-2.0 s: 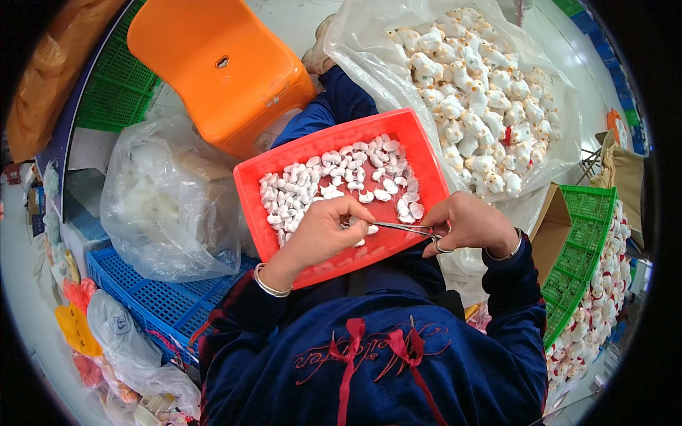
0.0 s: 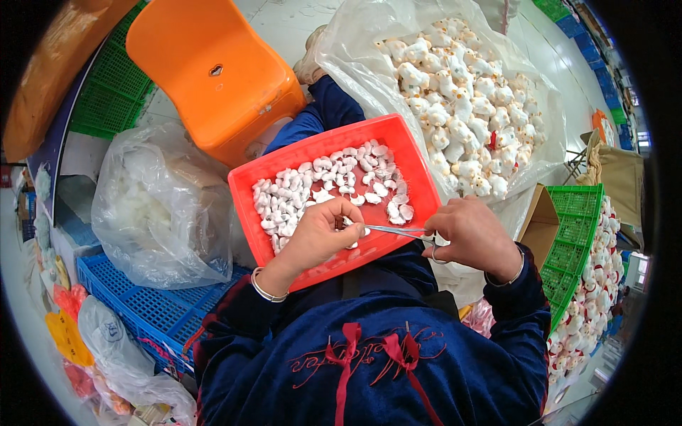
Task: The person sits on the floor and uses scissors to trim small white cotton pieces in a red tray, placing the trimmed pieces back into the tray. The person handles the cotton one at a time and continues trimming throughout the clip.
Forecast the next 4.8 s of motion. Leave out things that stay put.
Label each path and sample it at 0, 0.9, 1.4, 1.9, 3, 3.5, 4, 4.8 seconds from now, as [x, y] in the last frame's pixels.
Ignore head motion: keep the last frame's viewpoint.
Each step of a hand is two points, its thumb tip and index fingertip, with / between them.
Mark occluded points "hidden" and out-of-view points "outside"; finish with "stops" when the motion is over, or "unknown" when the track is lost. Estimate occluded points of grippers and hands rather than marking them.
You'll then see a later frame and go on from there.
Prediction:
metal scissor-like forceps: [409, 232] [407, 233] [392, 226] [393, 226] [394, 229] [399, 238] stops
small white fabric piece: [351, 223] [355, 213] [347, 205] [351, 205] [352, 214] [359, 234] [359, 234] [353, 225]
left hand: [359, 228]/[359, 223] [355, 214]/[354, 216] [345, 206]/[348, 210] [346, 204]/[350, 209] [343, 210]/[350, 210] [349, 233]/[347, 233] [356, 236]/[366, 222] [363, 231]/[361, 227]
right hand: [431, 254]/[433, 235] [431, 251]/[433, 226] [410, 254]/[418, 239] [408, 257]/[417, 242] [406, 267]/[401, 238] [414, 272]/[401, 237] [413, 267]/[416, 248] [412, 261]/[424, 244]

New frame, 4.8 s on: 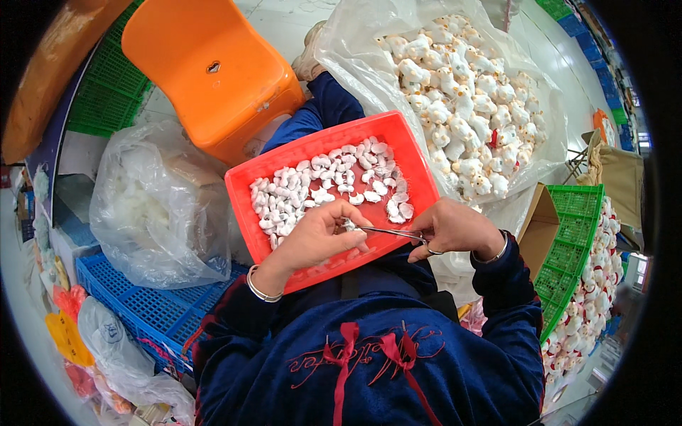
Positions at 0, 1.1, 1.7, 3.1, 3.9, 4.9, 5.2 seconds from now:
metal scissor-like forceps: [401, 233] [409, 241] [413, 241] [400, 246] [401, 237] [400, 238] [393, 228]
small white fabric piece: [352, 226] [358, 235] [367, 237] [353, 220] [356, 216] [357, 209] [352, 200]
left hand: [362, 232]/[360, 228] [359, 239]/[375, 234] [362, 236]/[368, 233] [353, 225]/[354, 218] [343, 217]/[351, 210] [348, 213]/[349, 208] [348, 211]/[348, 206]
right hand: [412, 262]/[424, 245] [423, 270]/[432, 256] [429, 269]/[438, 255] [400, 274]/[418, 273] [414, 270]/[431, 259] [407, 270]/[426, 259] [396, 265]/[409, 247]

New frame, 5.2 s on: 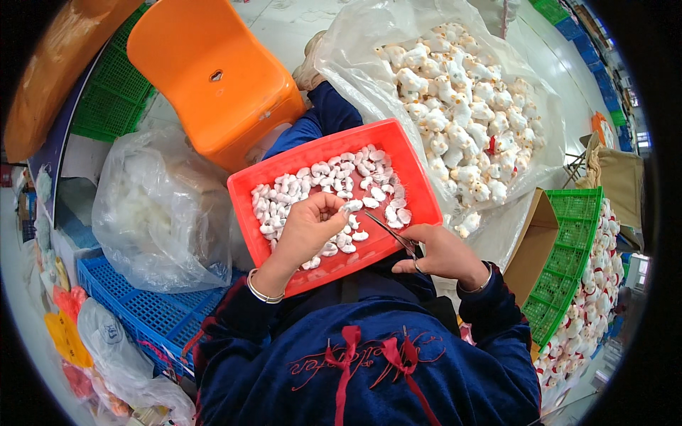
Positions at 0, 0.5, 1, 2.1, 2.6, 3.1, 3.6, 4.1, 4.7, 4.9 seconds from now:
metal scissor-like forceps: [392, 233] [380, 236] [382, 240] [374, 239] [346, 230] [378, 215] [380, 222] [385, 224] [390, 228] [390, 226]
small white fabric piece: [352, 207] [347, 202] [357, 214] [348, 210] [305, 187] [321, 189] [335, 198] [339, 208] stops
fluffy white cotton wad: hidden hidden hidden hidden [308, 218] [345, 199] [350, 205] [356, 207] stops
left hand: [347, 217]/[348, 212] [349, 215]/[346, 212] [355, 224]/[352, 223] [343, 209]/[345, 209] [298, 185]/[307, 183] [318, 194]/[321, 180] [331, 197]/[337, 195] [339, 209]/[342, 210] [340, 220]/[341, 218] [338, 216]/[342, 215]
right hand: [394, 270]/[408, 252] [378, 268]/[395, 257] [377, 271]/[394, 258] [365, 273]/[380, 257] [367, 252]/[365, 221] [392, 247]/[393, 223] [391, 247]/[390, 224] [396, 247]/[393, 224] [412, 258]/[408, 214] [413, 250]/[407, 221]

